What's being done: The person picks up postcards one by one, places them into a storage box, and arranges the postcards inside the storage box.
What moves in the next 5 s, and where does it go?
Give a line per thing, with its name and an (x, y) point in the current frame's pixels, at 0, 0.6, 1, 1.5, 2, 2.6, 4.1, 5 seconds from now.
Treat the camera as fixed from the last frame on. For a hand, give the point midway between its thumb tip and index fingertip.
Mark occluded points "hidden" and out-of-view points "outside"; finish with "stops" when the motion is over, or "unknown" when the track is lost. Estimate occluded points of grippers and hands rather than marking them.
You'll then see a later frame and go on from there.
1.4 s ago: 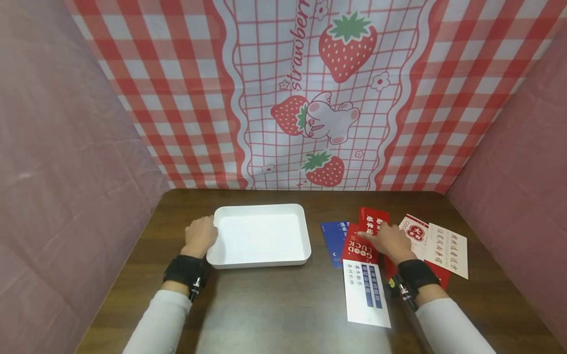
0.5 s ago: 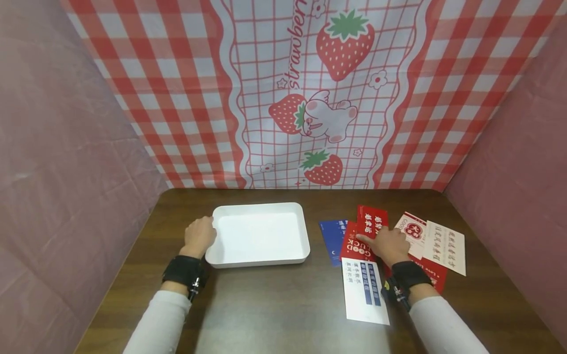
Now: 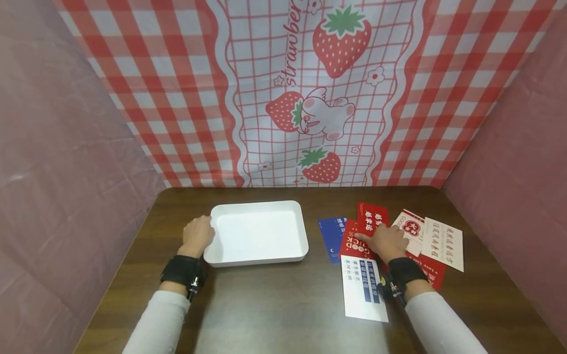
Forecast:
red postcard with white Chinese characters: (374, 219) (371, 218) (368, 217) (367, 219) (362, 221) (359, 221) (348, 208) (343, 209)
right hand: (374, 236) (375, 234) (381, 233) (386, 230) (384, 225) (383, 221) (374, 204) (371, 205)

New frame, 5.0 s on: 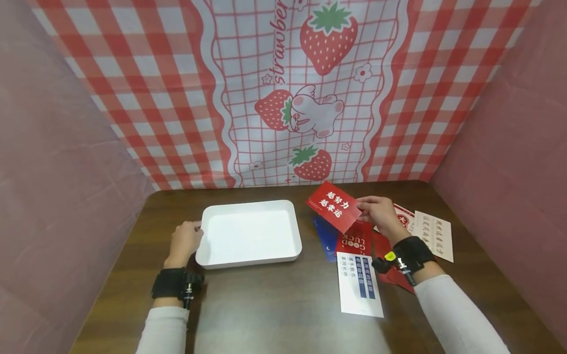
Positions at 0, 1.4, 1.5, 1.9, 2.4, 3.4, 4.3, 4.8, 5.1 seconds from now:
red postcard with white Chinese characters: (335, 206) (326, 206) (325, 207) (319, 206) (312, 204) (289, 210) (269, 229) (260, 234) (255, 235)
right hand: (363, 201) (353, 200) (352, 199) (346, 195) (339, 191) (315, 196) (290, 210) (284, 216) (282, 218)

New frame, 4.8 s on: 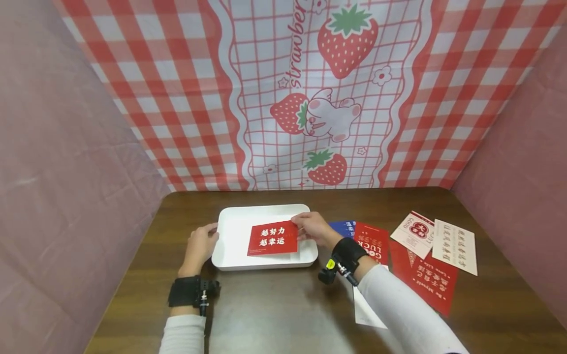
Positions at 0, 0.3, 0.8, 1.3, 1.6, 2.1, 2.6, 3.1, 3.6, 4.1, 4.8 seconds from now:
right hand: (297, 220) (295, 222) (294, 226) (300, 221) (308, 215) (325, 210) (339, 211) (343, 218) (342, 229) (359, 233) (365, 238)

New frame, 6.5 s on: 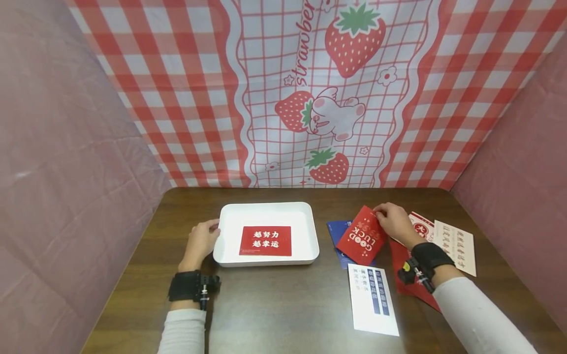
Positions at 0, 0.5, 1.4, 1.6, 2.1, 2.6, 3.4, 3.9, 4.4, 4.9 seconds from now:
red GOOD LUCK postcard: (363, 236) (356, 225) (355, 217) (354, 216) (350, 208) (348, 205) (340, 200) (332, 199) (327, 199) (319, 199)
right hand: (380, 212) (382, 209) (380, 205) (379, 204) (380, 199) (377, 196) (370, 195) (361, 194) (359, 194) (348, 195)

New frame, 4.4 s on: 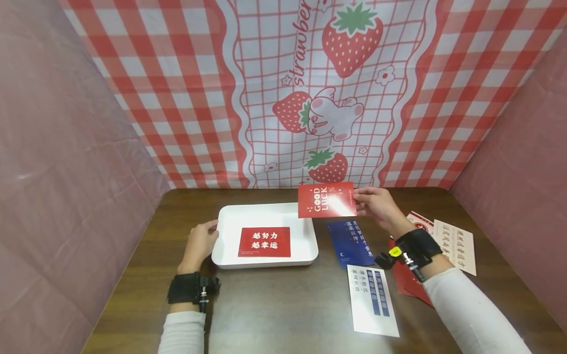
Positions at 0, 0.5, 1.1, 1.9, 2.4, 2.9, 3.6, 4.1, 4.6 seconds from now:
red GOOD LUCK postcard: (326, 200) (317, 200) (310, 201) (301, 203) (291, 204) (280, 213) (271, 229) (269, 238) (269, 240)
right hand: (357, 194) (347, 195) (341, 196) (332, 199) (322, 201) (310, 209) (300, 220) (299, 230) (296, 229)

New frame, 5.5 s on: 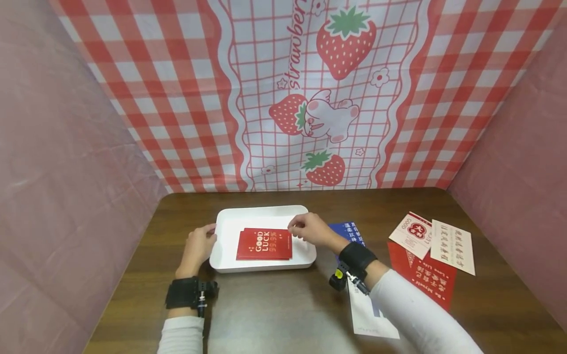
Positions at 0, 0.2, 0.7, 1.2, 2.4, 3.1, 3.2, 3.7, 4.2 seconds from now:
right hand: (295, 229) (299, 226) (306, 218) (317, 215) (333, 231) (340, 237) stops

